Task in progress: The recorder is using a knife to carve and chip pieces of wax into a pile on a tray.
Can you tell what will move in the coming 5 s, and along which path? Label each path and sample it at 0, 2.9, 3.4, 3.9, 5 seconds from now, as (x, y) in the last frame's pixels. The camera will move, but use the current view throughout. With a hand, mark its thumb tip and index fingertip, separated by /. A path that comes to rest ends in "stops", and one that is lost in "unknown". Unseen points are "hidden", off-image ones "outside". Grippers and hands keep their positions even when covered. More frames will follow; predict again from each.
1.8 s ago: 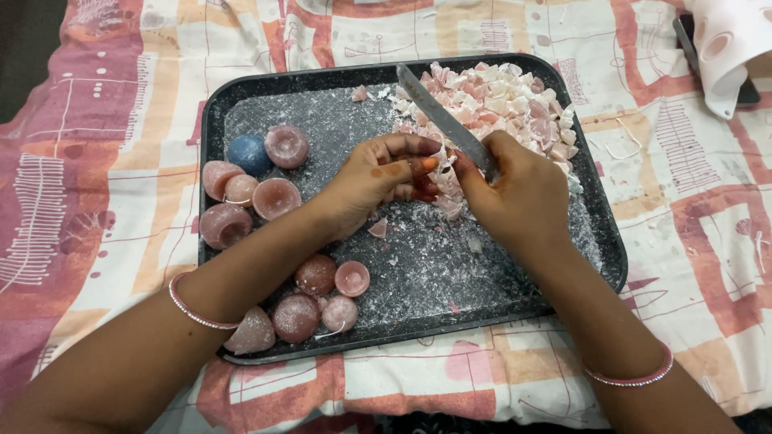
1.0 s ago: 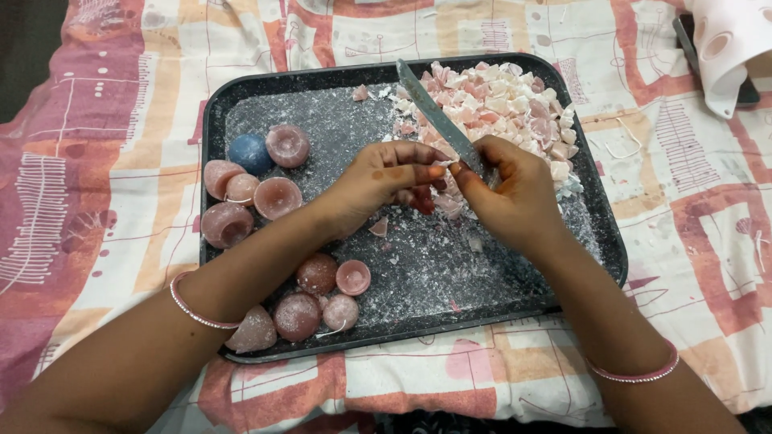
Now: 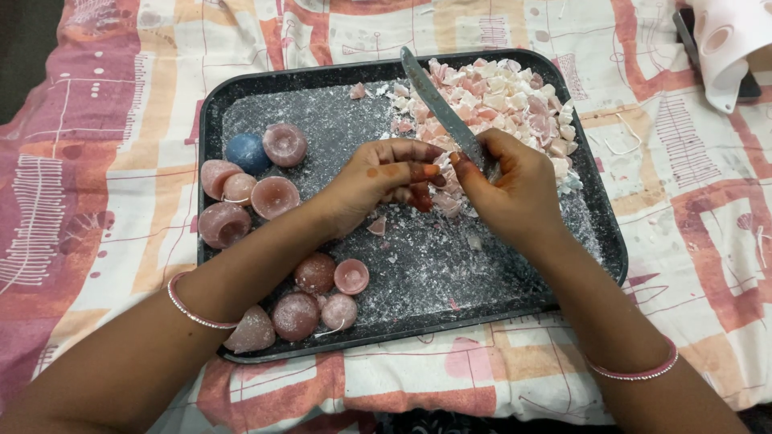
knife with cream handle: (454, 124) hidden hidden outside hidden
small pink wax piece with white wick: (443, 163) (410, 238) (420, 247) (428, 245) (436, 240)
left hand: (425, 168)/(441, 156) (399, 247)/(416, 233) (415, 256)/(425, 243) (423, 257)/(431, 245) (414, 255)/(438, 235)

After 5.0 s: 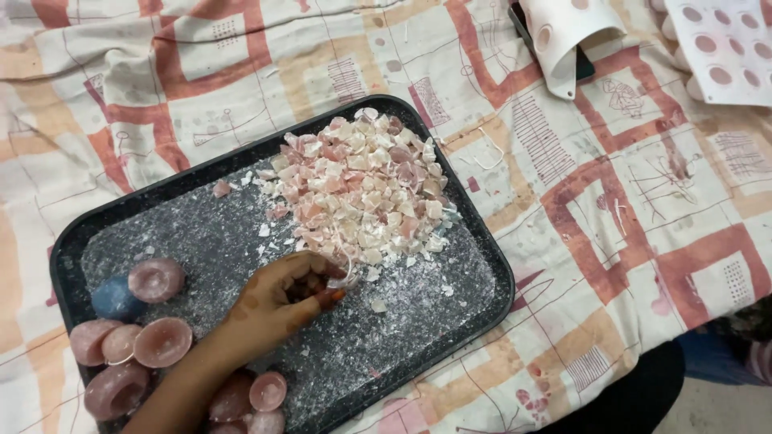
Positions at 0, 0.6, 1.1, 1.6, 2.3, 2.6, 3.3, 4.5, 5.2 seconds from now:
knife with cream handle: hidden (423, 303) (378, 304) (380, 248) (402, 229) (351, 250) (340, 266) (353, 288) (380, 248)
small pink wax piece with white wick: (338, 282) (258, 209) (226, 207) (232, 204) (267, 205) (290, 224) (305, 231) (300, 236) (280, 237)
left hand: (316, 304)/(338, 276) (272, 219)/(262, 206) (236, 210)/(222, 205) (240, 206)/(229, 198) (268, 210)/(262, 191) (293, 233)/(291, 219) (304, 238)/(303, 232) (298, 252)/(299, 245) (285, 247)/(266, 238)
right hand: (731, 335)/(749, 313) (454, 331)/(449, 301) (418, 324)/(410, 288) (406, 286)/(402, 257) (419, 277)/(421, 239) (373, 302)/(380, 257) (365, 322)/(356, 268) (378, 361)/(373, 291) (395, 314)/(399, 270)

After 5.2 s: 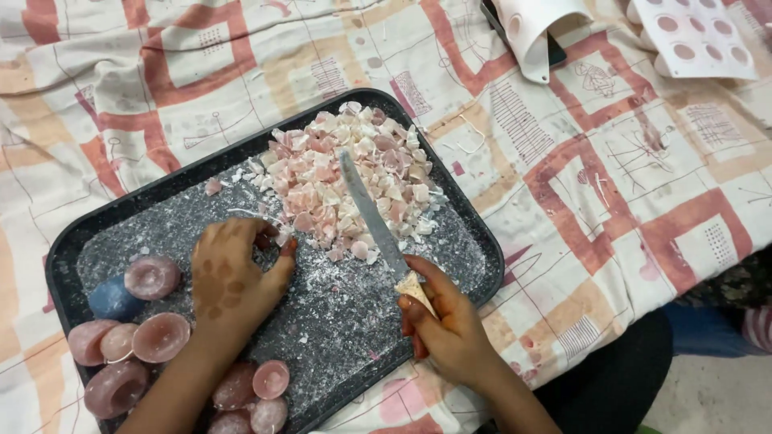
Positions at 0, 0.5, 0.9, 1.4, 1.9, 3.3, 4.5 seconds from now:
knife with cream handle: (385, 241) (382, 243) (477, 221) (515, 224) (476, 230) (591, 228) (360, 2)
small pink wax piece with white wick: (285, 235) (289, 239) (285, 244) (90, 300) hidden (289, 258) (283, 253)
left hand: (290, 245)/(270, 237) (297, 249)/(274, 241) (294, 254)/(270, 245) (105, 308)/(81, 308) (14, 324)/(30, 326) (295, 270)/(278, 251) (289, 260)/(278, 238)
right hand: (404, 305)/(405, 263) (404, 312)/(407, 264) (450, 280)/(469, 253) (500, 257)/(502, 256) (459, 271)/(465, 269) (606, 227)/(578, 215) outside

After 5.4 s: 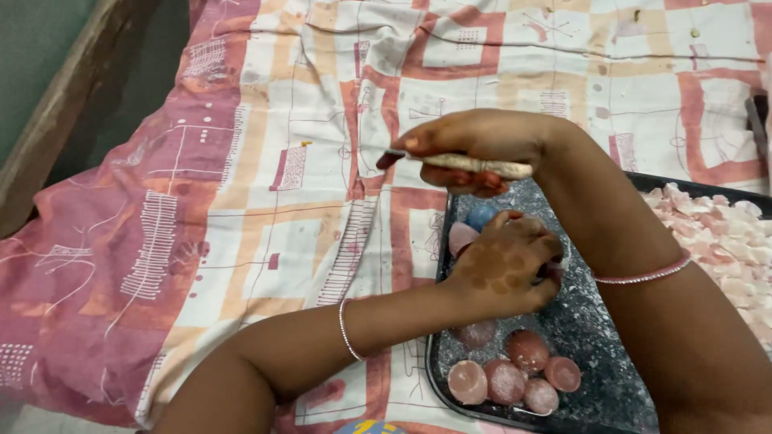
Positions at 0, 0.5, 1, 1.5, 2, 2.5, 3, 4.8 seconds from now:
knife with cream handle: (440, 159) (569, 44) outside (606, 302) (570, 294) (577, 296) (570, 298) hidden
left hand: (557, 284)/(556, 262) (562, 284)/(563, 259) (559, 275)/(561, 258) (550, 261)/(549, 261) (548, 260)/(541, 259) (556, 257)/(547, 252) (548, 251)/(549, 251) (562, 266)/(553, 252)
right hand: (410, 130)/(419, 165) (558, 18)/(547, 45) (758, 216)/(771, 199) (608, 351)/(621, 308) (565, 349)/(587, 303) (572, 357)/(593, 301) (559, 355)/(581, 339) unknown

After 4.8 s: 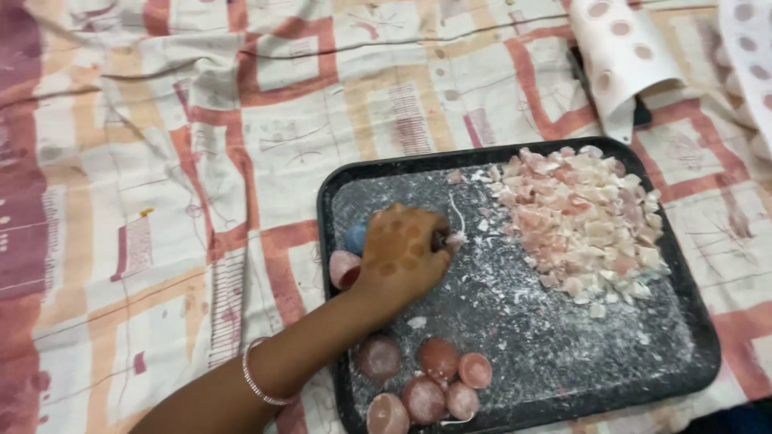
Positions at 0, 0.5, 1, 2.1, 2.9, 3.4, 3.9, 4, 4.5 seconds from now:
knife with cream handle: hidden hidden (662, 278) (453, 133) hidden hidden hidden hidden (482, 275)
left hand: (455, 245)/(445, 233) (446, 241)/(443, 239) (455, 240)/(447, 244) (445, 250)/(440, 248) (450, 242)/(442, 234) (449, 233)/(440, 228) (449, 241)/(441, 234) (446, 246)/(440, 242) (445, 248)/(439, 244)

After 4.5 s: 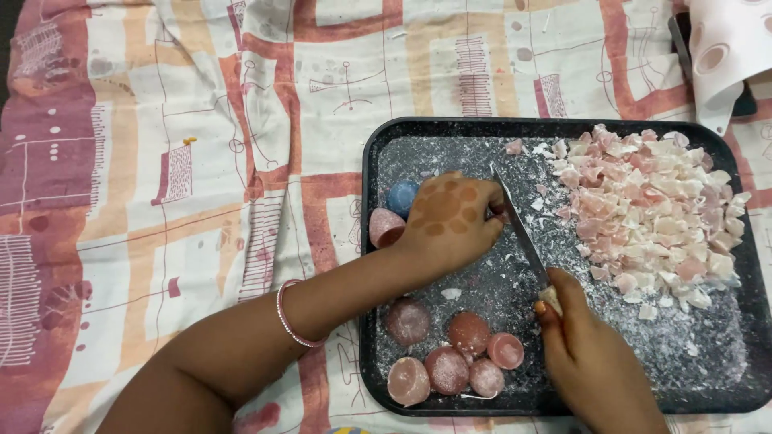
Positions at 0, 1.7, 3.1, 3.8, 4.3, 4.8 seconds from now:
knife with cream handle: (533, 256) (531, 242) (528, 248) (526, 245) stops
right hand: (535, 306)/(547, 268) (531, 282)/(550, 256) (529, 292)/(545, 264) stops

